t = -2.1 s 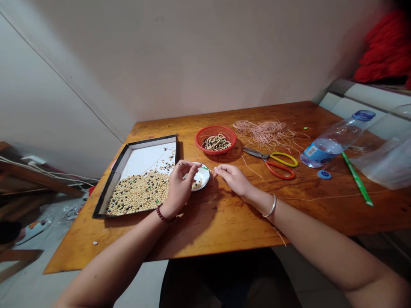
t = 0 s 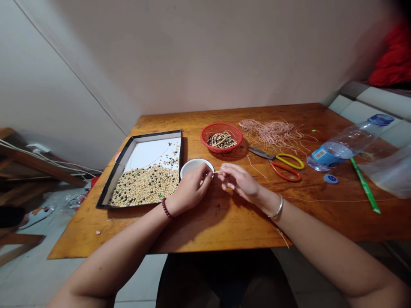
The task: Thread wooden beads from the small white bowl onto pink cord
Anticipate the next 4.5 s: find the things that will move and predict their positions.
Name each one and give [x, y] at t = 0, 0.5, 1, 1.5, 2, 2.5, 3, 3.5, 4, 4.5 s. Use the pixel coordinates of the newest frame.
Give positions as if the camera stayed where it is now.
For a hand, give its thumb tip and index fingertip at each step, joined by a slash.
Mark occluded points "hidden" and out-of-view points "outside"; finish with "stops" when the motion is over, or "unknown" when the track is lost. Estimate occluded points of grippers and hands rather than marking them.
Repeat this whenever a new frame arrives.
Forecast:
pink cord strand with threaded beads: [217, 174] [217, 175] [219, 174] [217, 176] [218, 174] [222, 167] [220, 172] [229, 162] stops
left hand: [212, 175]/[211, 179] [217, 179]/[216, 174] [214, 178]/[211, 179] [212, 179]/[210, 182] [210, 178]/[209, 180] [207, 175]/[212, 175] [209, 173]/[211, 176] [201, 173]/[196, 178] [204, 166]/[203, 168] [198, 167]/[196, 165]
right hand: [220, 169]/[224, 177] [218, 169]/[227, 179] [221, 166]/[229, 176] [221, 168]/[229, 178] [225, 164]/[232, 173] [230, 162]/[238, 168] [220, 169]/[228, 176] [231, 161]/[236, 167] [232, 160]/[236, 166] [229, 163]/[234, 169]

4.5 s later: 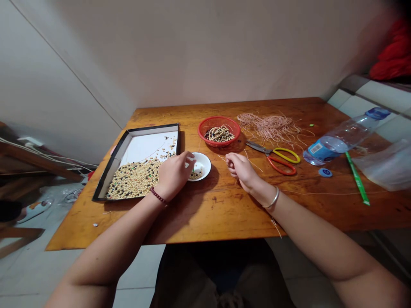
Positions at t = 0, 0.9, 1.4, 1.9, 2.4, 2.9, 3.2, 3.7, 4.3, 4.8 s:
pink cord strand with threaded beads: [223, 157] [212, 163] [215, 166] [218, 166] [220, 150] [217, 164] [216, 167] [222, 157] [227, 156] [234, 156]
left hand: [194, 161]/[192, 159] [207, 163]/[208, 163] [200, 156]/[198, 161] [184, 145]/[179, 152] [180, 157]/[176, 156] [214, 174]/[214, 165] [212, 171]/[211, 171] [212, 171]/[209, 173] [211, 172]/[212, 174] [213, 175]/[213, 176]
right hand: [226, 156]/[230, 163] [213, 163]/[212, 168] [218, 163]/[218, 168] [230, 155]/[231, 158] [240, 143]/[239, 148] [220, 160]/[218, 166] [218, 163]/[217, 169] [239, 144]/[241, 151] [256, 130]/[252, 140] [278, 119]/[266, 125]

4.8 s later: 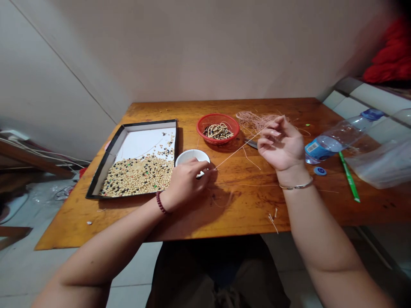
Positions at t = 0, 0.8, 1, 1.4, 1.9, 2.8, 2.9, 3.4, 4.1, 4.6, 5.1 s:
pink cord strand with threaded beads: [234, 153] [220, 193] [220, 193] [222, 190] [223, 190] [215, 200] stops
left hand: [213, 172]/[212, 173] [217, 175]/[214, 163] [214, 173]/[213, 167] [210, 166]/[207, 168] [210, 167]/[207, 169] [217, 179]/[216, 175] [215, 173]/[214, 168] [213, 171]/[214, 157] [202, 162]/[204, 163] [191, 156]/[190, 156] [197, 160]/[193, 161]
right hand: [279, 117]/[267, 123] [214, 167]/[217, 175] [212, 167]/[215, 174] [230, 149]/[230, 156] [254, 129]/[255, 137] [270, 118]/[242, 134] [246, 133]/[228, 143] [227, 148]/[214, 166] [219, 156]/[228, 166] [226, 146]/[231, 156] [225, 150]/[228, 157]

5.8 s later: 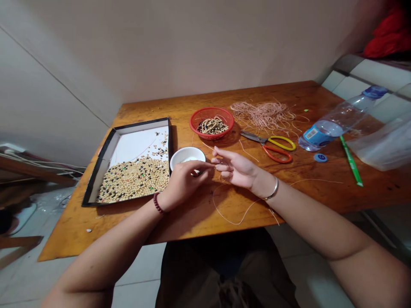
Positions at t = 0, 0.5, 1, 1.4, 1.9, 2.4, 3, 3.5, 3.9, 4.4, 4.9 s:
left hand: [211, 172]/[214, 169] [213, 171]/[215, 170] [213, 170]/[214, 170] [213, 171]/[212, 171] [212, 171]/[212, 170] [211, 175]/[208, 174] [210, 176]/[208, 174] [209, 176]/[207, 174] [207, 174]/[207, 172] [204, 170]/[205, 169] [199, 165]/[204, 163]

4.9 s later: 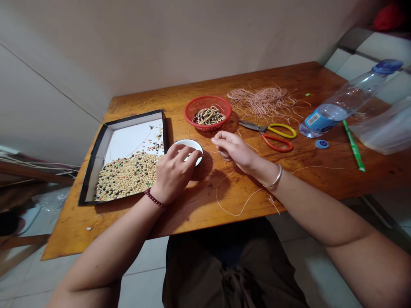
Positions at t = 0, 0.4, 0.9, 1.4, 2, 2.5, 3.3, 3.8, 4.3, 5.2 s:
left hand: [195, 158]/[200, 156] [193, 157]/[199, 155] [183, 144]/[176, 129] [195, 149]/[195, 148] [191, 147]/[190, 148] [189, 146]/[188, 148] [187, 147]/[184, 149] [195, 149]/[195, 147] [189, 148]/[190, 147] [186, 145]/[186, 146]
right hand: [210, 139]/[219, 143] [206, 153]/[209, 161] [202, 149]/[206, 158] [204, 146]/[204, 160] [205, 151]/[207, 158] [205, 152]/[207, 158] [205, 152]/[205, 158] [205, 150]/[205, 159] [205, 150]/[204, 158] [203, 153]/[201, 155]

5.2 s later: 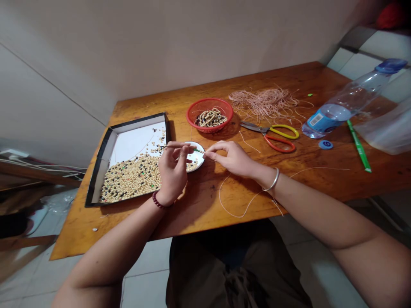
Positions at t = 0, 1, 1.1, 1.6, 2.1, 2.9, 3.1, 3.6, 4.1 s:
left hand: [189, 148]/[188, 148] [195, 150]/[195, 149] [194, 151]/[193, 150] [184, 147]/[183, 148] [180, 144]/[179, 145] [190, 151]/[188, 150] [195, 155]/[194, 155] [188, 148]/[187, 149] [181, 142]/[179, 145]

